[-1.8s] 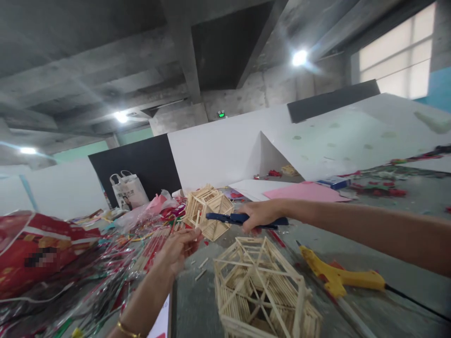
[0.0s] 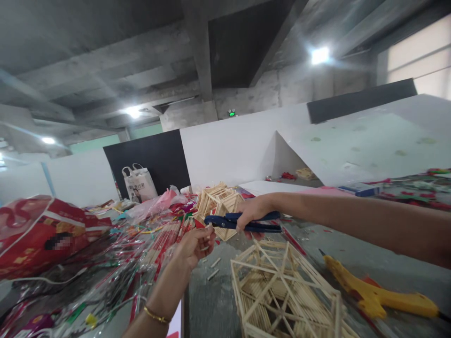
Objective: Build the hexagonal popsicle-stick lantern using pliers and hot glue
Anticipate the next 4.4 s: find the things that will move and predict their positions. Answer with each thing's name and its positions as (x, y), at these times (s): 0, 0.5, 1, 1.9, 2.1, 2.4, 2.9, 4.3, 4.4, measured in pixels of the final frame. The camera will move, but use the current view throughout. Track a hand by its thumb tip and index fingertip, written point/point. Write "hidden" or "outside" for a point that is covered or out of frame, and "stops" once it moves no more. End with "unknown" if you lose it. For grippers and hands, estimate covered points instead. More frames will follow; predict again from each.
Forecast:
blue cutting pliers: (235, 221) (233, 221) (228, 222) (242, 199) (245, 195) (268, 189) (266, 214) (236, 224) (235, 223)
short wooden stick: (211, 225) (209, 230) (215, 225) (228, 214) (226, 216) (222, 219) (201, 234) (211, 231) (211, 231)
right hand: (239, 235)/(247, 235) (239, 233)/(243, 231) (242, 232)/(235, 219) (224, 194)/(230, 204) (224, 201)/(236, 206) (260, 198)/(262, 197) (281, 229)/(283, 231) (246, 234)/(248, 236) (245, 233)/(248, 235)

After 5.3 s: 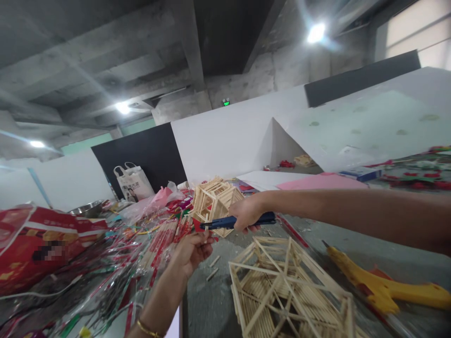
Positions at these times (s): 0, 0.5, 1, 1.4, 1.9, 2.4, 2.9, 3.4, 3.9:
left hand: (209, 233)/(209, 234) (208, 234)/(206, 238) (206, 240)/(206, 241) (207, 245)/(207, 243) unknown
right hand: (243, 231)/(246, 233) (238, 233)/(243, 233) (224, 242)/(239, 235) (221, 246)/(238, 236) (222, 245)/(239, 235) (224, 245)/(240, 235) (225, 245)/(240, 234) (226, 246)/(242, 235) (231, 247)/(243, 235)

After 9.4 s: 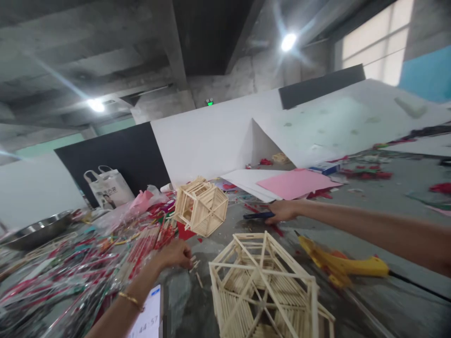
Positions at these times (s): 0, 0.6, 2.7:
left hand: (190, 266)/(188, 267) (192, 269)/(191, 269) (101, 267)/(95, 271)

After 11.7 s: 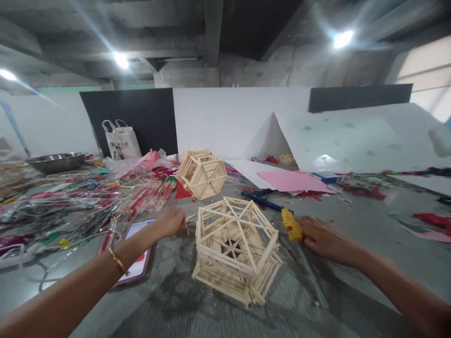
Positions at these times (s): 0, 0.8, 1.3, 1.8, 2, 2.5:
short wooden stick: (187, 226) (192, 210) (258, 249) (246, 215) (199, 194) (197, 231)
left hand: (180, 225)/(182, 228) (192, 215)/(189, 216) (259, 250)/(251, 249) (239, 213)/(235, 219) (203, 197)/(197, 201) (203, 227)/(197, 228)
right hand: (306, 237)/(293, 223) (310, 240)/(301, 232) (309, 239)/(301, 232) (310, 230)/(301, 222) (302, 230)/(292, 225) (314, 241)/(304, 234)

